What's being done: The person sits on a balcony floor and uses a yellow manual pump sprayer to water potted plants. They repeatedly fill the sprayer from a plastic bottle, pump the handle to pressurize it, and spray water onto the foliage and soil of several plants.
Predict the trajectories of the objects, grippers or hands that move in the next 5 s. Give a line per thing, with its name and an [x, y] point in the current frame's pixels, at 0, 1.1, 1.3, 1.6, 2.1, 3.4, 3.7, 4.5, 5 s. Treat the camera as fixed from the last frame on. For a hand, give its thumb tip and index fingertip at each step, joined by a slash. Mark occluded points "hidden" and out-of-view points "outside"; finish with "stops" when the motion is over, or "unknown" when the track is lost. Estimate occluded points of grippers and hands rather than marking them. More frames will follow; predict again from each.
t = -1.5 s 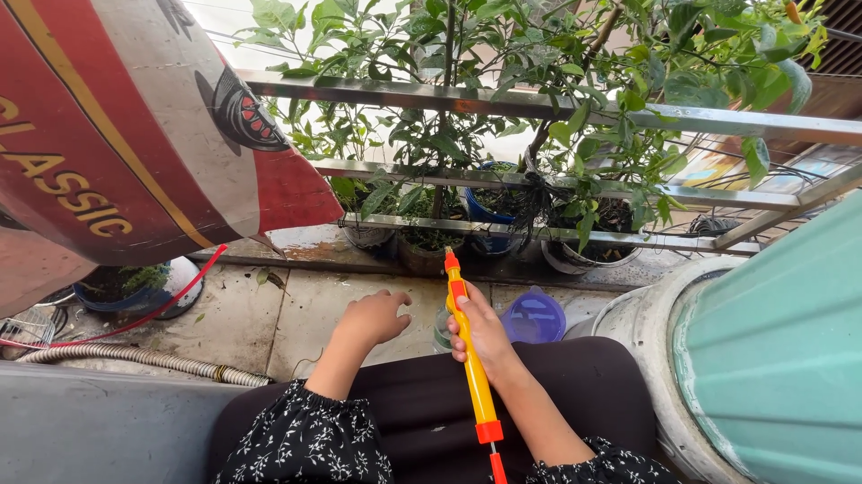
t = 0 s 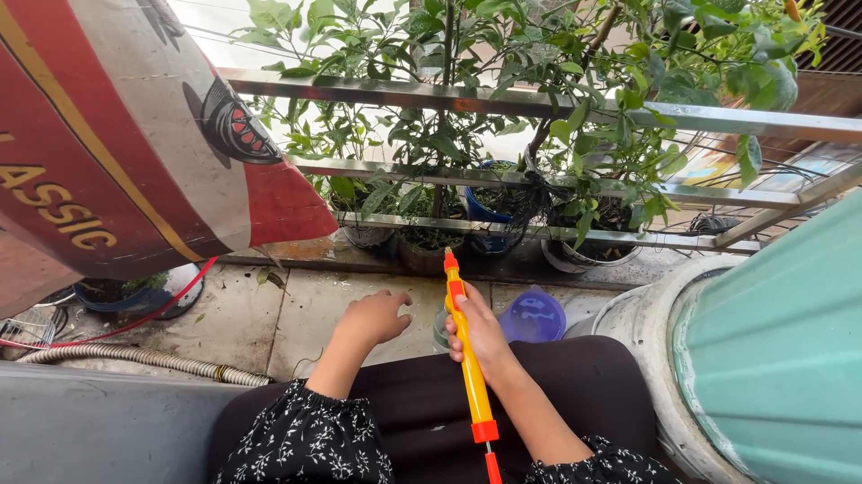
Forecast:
right hand: [460, 296]/[455, 285] [457, 298]/[452, 284] [456, 297]/[451, 285] [459, 297]/[453, 287] [459, 297]/[456, 286] [457, 297]/[453, 286] [455, 297]/[451, 285] [452, 300]/[448, 287] [444, 303]/[437, 292]

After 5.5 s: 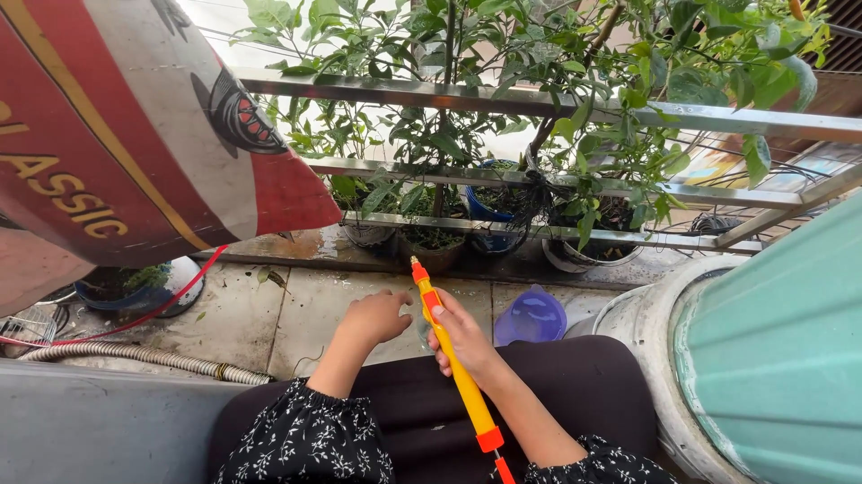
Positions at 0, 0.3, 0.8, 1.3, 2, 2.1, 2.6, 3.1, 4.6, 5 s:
yellow pump sprayer with attached plastic bottle: [457, 363] [455, 363] [456, 364] [456, 363] [456, 360] [454, 359] [449, 351] [443, 348] [491, 292] [504, 285]
left hand: [409, 316]/[407, 307] [409, 317]/[407, 306] [409, 316]/[407, 305] [410, 316]/[407, 304] [431, 307]/[444, 285] [432, 301]/[445, 281] [435, 293]/[436, 268] [435, 290]/[436, 263] [415, 317]/[415, 307] [421, 330]/[419, 321]
right hand: [436, 306]/[430, 291] [435, 308]/[429, 291] [441, 305]/[430, 293] [439, 306]/[431, 296] [440, 304]/[431, 285] [441, 305]/[435, 287] [432, 298]/[419, 340] [431, 298]/[417, 337] [489, 236]/[465, 269] [507, 226]/[482, 255]

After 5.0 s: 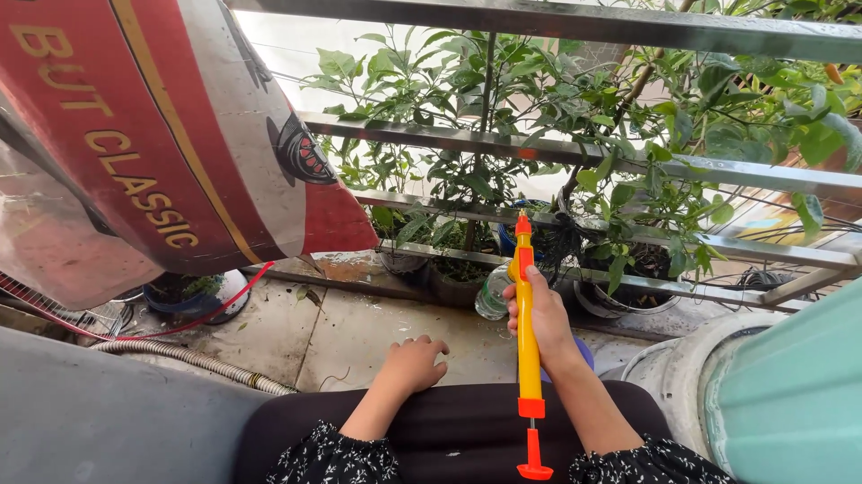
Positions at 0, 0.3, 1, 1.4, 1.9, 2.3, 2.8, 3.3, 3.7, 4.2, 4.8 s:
yellow pump sprayer with attached plastic bottle: [527, 325] [528, 323] [524, 328] [517, 338] [501, 344] [498, 343] [485, 352] [475, 357] [472, 359] [488, 344] [505, 330]
right hand: [533, 268]/[507, 294] [536, 264]/[508, 291] [528, 266]/[501, 297] [517, 276]/[493, 303] [501, 289]/[480, 308] [505, 293]/[484, 308] [492, 306]/[471, 321] [478, 314]/[460, 330] [476, 314]/[458, 331] [502, 301]/[482, 311] [521, 287]/[502, 296]

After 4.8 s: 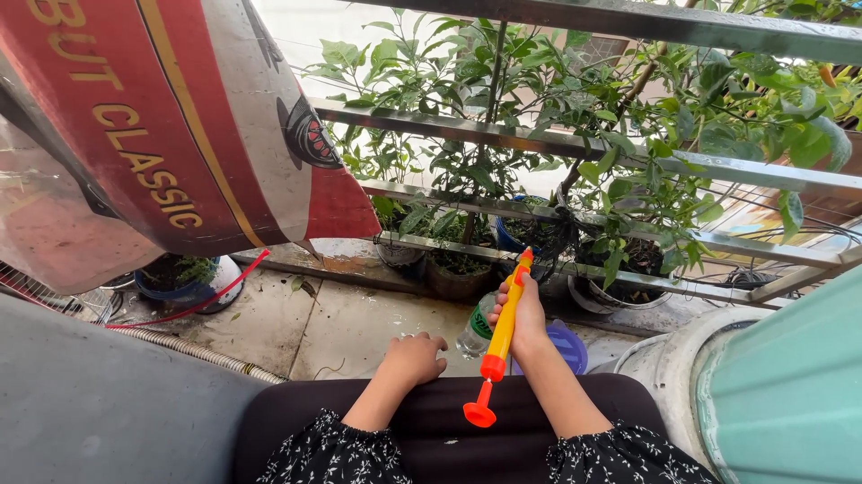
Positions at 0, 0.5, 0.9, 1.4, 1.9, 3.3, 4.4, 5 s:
yellow pump sprayer with attached plastic bottle: [505, 320] [509, 318] [506, 319] [492, 329] [485, 338] stops
right hand: [522, 278]/[502, 287] [527, 277]/[507, 285] [523, 276]/[502, 288] [498, 278]/[479, 295] [485, 286]/[466, 303] [470, 287]/[455, 315] [481, 290]/[463, 306] [478, 292]/[462, 308]

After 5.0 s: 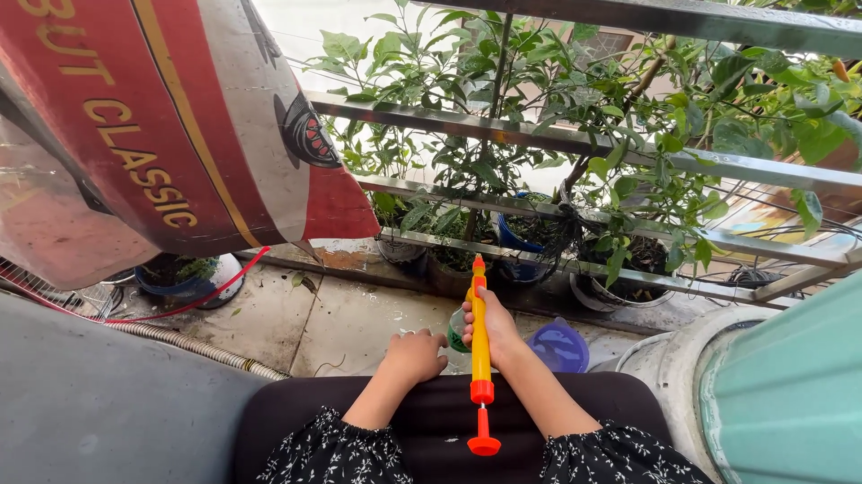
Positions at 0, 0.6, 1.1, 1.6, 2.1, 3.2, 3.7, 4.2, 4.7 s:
yellow pump sprayer with attached plastic bottle: [481, 336] [495, 321] [497, 318] [503, 318] [566, 312] [525, 343] [474, 309] [430, 309] [414, 310]
left hand: [444, 356]/[441, 347] [444, 356]/[442, 346] [444, 357]/[442, 347] [444, 357]/[441, 347] [444, 359]/[441, 349] [487, 340]/[466, 283] [446, 303]/[424, 269] [412, 262]/[403, 290] [404, 253]/[400, 265]
right hand: [479, 289]/[463, 305] [510, 280]/[492, 290] [514, 277]/[496, 286] [532, 279]/[511, 288] [611, 285]/[590, 285] [509, 279]/[495, 316] [491, 342]/[472, 323] [530, 373]/[498, 331] [523, 463]/[495, 468]

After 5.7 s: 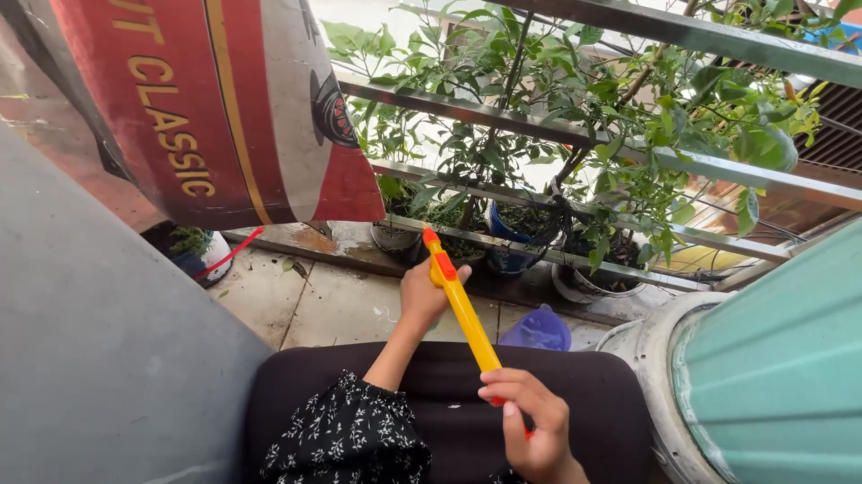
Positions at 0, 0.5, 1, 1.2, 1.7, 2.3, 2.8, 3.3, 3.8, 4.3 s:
yellow pump sprayer with attached plastic bottle: [462, 307] [471, 316] [455, 297] [466, 312] [466, 315] [459, 304] [472, 316] [444, 298] [480, 334] [454, 306]
left hand: [469, 268]/[444, 286] [473, 265]/[449, 282] [456, 258]/[435, 275] [465, 271]/[444, 286] [467, 272]/[445, 287] [460, 262]/[438, 280] [468, 274]/[450, 285] [443, 256]/[422, 275] [473, 293]/[459, 301] [453, 266]/[434, 282]
right hand: [508, 400]/[483, 398] [524, 430]/[496, 450] [555, 483]/[577, 476] [541, 442]/[511, 423] [529, 403]/[499, 401] [580, 467]/[546, 455] [538, 393]/[510, 393] outside [538, 394]/[509, 392] [558, 431]/[549, 482]

